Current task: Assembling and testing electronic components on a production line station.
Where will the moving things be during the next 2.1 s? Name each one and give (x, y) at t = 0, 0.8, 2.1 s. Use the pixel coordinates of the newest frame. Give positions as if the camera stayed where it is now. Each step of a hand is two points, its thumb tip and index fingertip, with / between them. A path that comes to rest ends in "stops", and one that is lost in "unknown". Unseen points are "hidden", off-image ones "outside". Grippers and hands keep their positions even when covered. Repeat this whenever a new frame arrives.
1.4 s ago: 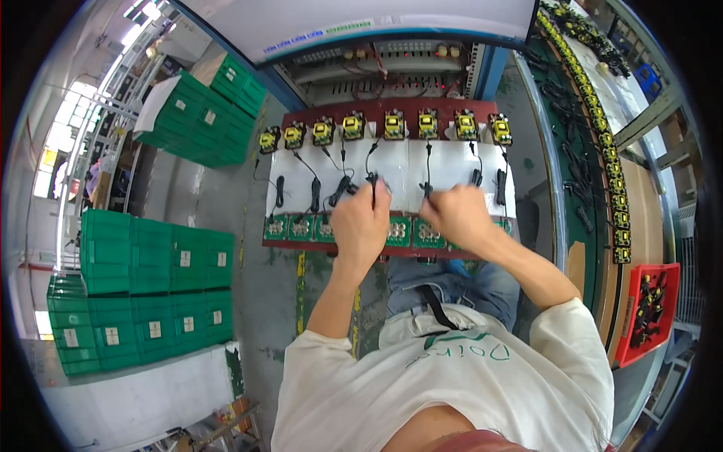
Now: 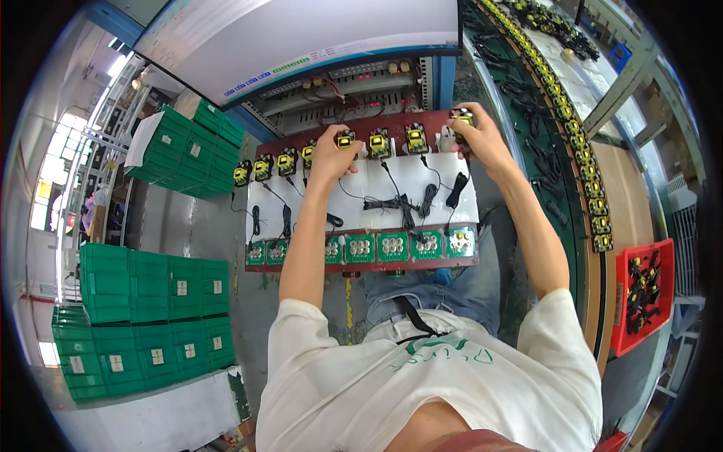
yellow circuit board with black cable: (345, 139) (351, 112) (599, 335)
yellow circuit board with black cable: (380, 144) (398, 115) hidden
yellow circuit board with black cable: (416, 139) (443, 104) hidden
yellow circuit board with black cable: (462, 121) (479, 98) (591, 390)
left hand: (361, 144)/(348, 138) (391, 134)/(365, 86) (604, 254)/(609, 247)
right hand: (434, 122)/(442, 117) (445, 109)/(467, 83) (602, 333)/(610, 343)

